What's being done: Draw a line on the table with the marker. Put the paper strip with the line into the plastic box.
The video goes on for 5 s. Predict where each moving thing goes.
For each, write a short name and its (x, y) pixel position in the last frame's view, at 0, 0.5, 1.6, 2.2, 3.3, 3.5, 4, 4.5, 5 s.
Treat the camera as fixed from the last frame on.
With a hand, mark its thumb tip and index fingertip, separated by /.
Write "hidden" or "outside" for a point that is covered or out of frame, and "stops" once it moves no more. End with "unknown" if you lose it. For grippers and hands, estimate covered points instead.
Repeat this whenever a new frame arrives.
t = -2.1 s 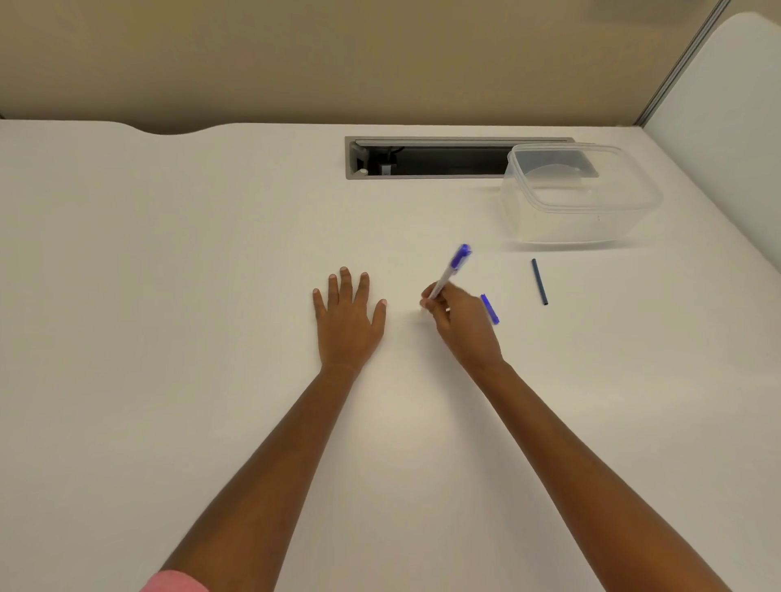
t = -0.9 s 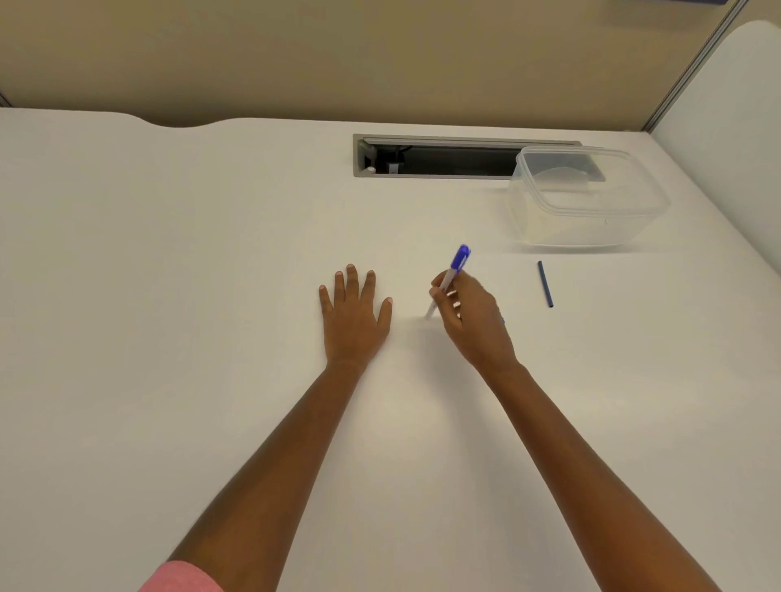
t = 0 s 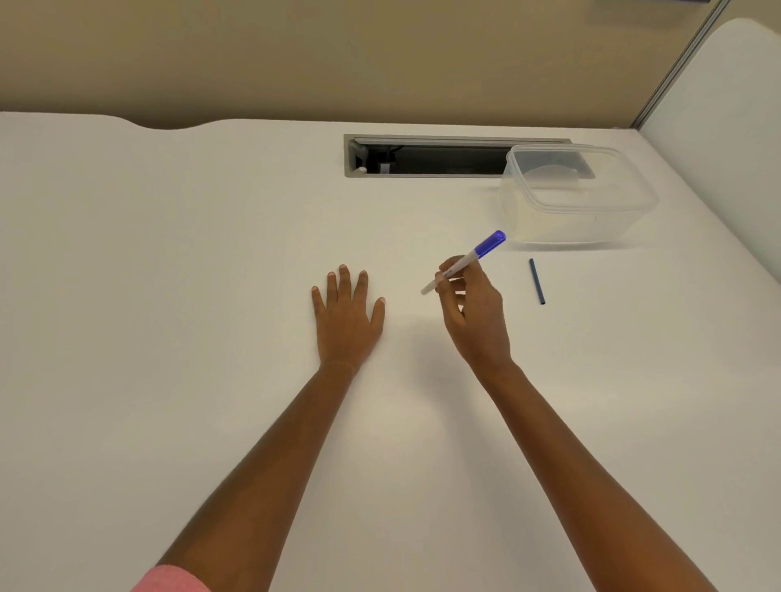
white marker with blue cap: (463, 264) (453, 272) (498, 208) (459, 289) stops
thin dark blue ink refill: hidden hidden (417, 316) (417, 316) (424, 307) (483, 243) (562, 182) (554, 210) (553, 224)
left hand: (377, 296)/(358, 271) (379, 297)/(358, 271) (378, 298)/(359, 275) (378, 300)/(359, 283) (378, 303)/(360, 290) (380, 300)/(360, 285) (400, 287)/(380, 279) (400, 283)/(377, 269) (399, 287)/(379, 278)
right hand: (445, 276)/(443, 268) (434, 290)/(433, 282) (461, 236)/(459, 231) (461, 314)/(464, 312) (436, 304)/(434, 309) (491, 240)/(492, 245) (574, 175)/(571, 178) (551, 212)/(551, 210) (578, 158)/(570, 160)

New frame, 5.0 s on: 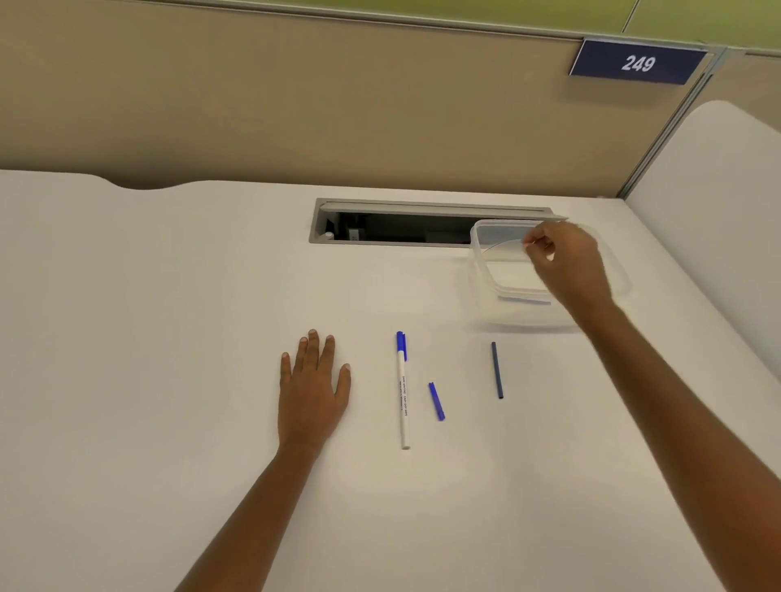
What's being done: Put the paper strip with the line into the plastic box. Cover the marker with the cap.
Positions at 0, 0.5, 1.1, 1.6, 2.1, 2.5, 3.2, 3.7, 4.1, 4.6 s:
white marker with blue cap: (403, 389) (401, 387) (365, 392) (341, 389) (323, 391) (320, 389) (328, 388) (327, 393) (328, 395) (319, 382)
thin dark blue ink refill: (497, 370) (497, 370) (497, 370) (497, 370) (489, 367) (439, 349) (425, 346) (422, 343) (419, 344) hidden
left hand: (341, 371)/(326, 356) (339, 384)/(329, 374) (336, 389)/(346, 386) (365, 388)/(372, 390) (344, 378)/(348, 383) (341, 374)/(346, 380) (343, 375)/(354, 380) (341, 378)/(354, 382) (346, 378)/(359, 384) (336, 365)/(346, 367)
right hand: (535, 243)/(528, 244) (397, 390)/(397, 385) (378, 395)/(380, 393) (381, 395)/(384, 394) (502, 384)/(500, 382) (430, 363)/(420, 354) (405, 355)/(396, 346) (406, 351)/(394, 345) (398, 356)/(385, 350) (445, 384)/(448, 379)

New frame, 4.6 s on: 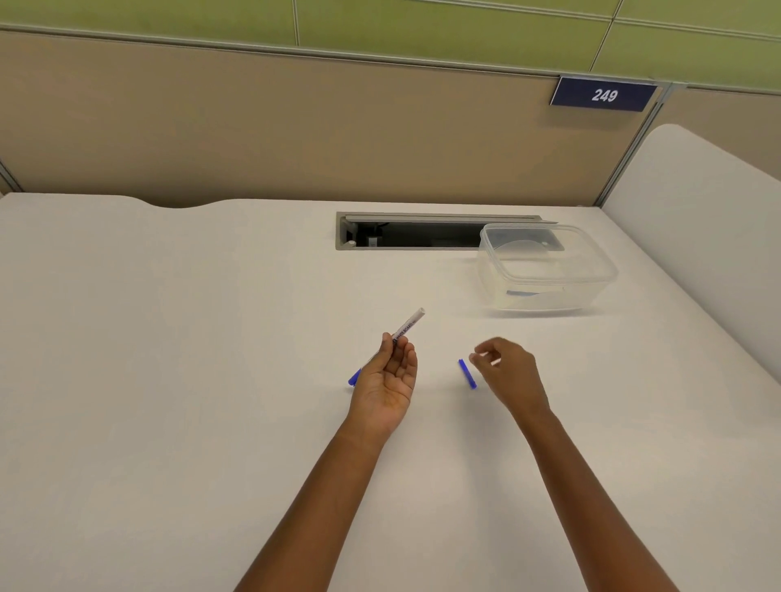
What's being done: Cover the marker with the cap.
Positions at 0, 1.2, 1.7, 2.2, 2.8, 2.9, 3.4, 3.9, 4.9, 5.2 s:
white marker with blue cap: (387, 347) (371, 351) (372, 348) (376, 349) (377, 348) (378, 347) (381, 347) (380, 348) (368, 351) (365, 346)
short blue marker end plug: (467, 373) (445, 334) (451, 339) (451, 343) (451, 342) (453, 342) (451, 343) (451, 344) (438, 352) (433, 353)
right hand: (476, 355)/(477, 353) (461, 339)/(455, 333) (468, 335)/(457, 338) (463, 337)/(455, 337) (460, 341)/(456, 333) (460, 344)/(455, 339) (458, 336)/(452, 345) (453, 342)/(448, 343) (441, 335)/(436, 367) (437, 349)/(429, 359)

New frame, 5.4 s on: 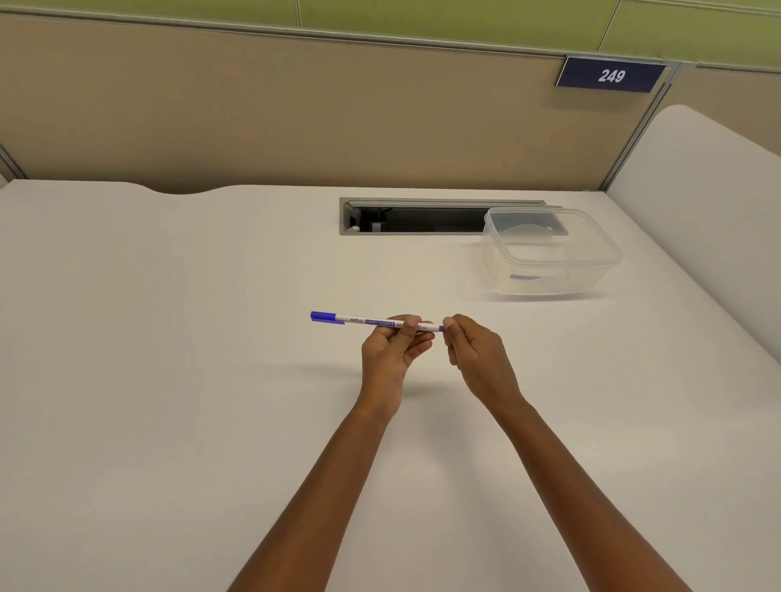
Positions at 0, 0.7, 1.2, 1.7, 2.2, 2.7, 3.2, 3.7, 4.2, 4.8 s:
right hand: (449, 317)/(447, 347) (449, 311)/(449, 348) (448, 331)/(443, 335) (453, 322)/(446, 353) (449, 336)/(448, 351) (444, 324)/(437, 353) (442, 334)/(443, 356) (448, 328)/(434, 353) (444, 339)/(443, 363) (440, 344)/(437, 349)

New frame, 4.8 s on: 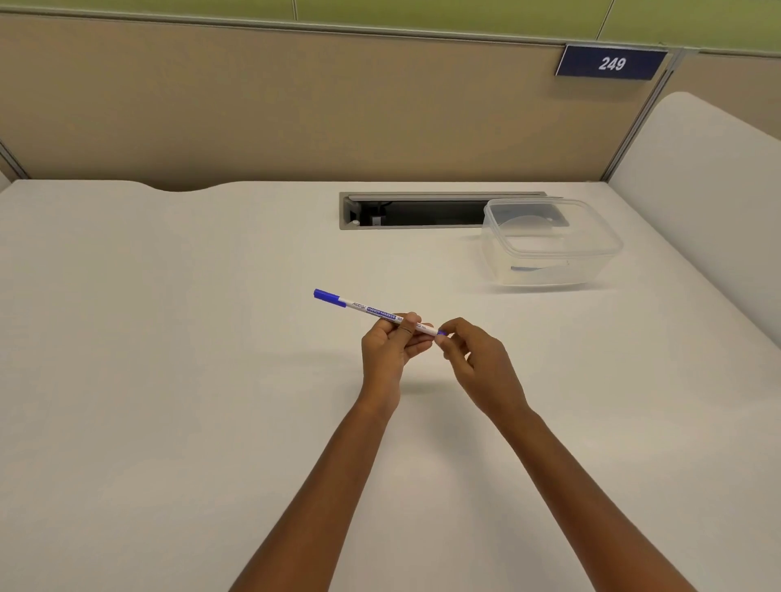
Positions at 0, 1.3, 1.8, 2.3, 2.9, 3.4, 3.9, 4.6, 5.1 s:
white marker with blue cap: (377, 312) (380, 318) (371, 324) (374, 331) (371, 325) (366, 330) (371, 325) (385, 320) (408, 329)
short blue marker end plug: (442, 334) hidden hidden hidden (435, 348) (428, 348) (430, 355) (434, 365) (433, 386)
left hand: (414, 314)/(421, 317) (418, 322)/(426, 326) (411, 320)/(416, 322) (410, 333)/(417, 335) (409, 326)/(416, 331) (399, 327)/(409, 332) (403, 326)/(413, 331) (414, 333)/(424, 342) (425, 346)/(431, 356)
right hand: (440, 335)/(437, 340) (443, 342)/(447, 360) (435, 332)/(434, 342) (435, 345)/(439, 369) (435, 328)/(427, 363) (430, 335)/(425, 343) (427, 347)/(428, 361) (429, 360)/(430, 377) (411, 329)/(409, 331)

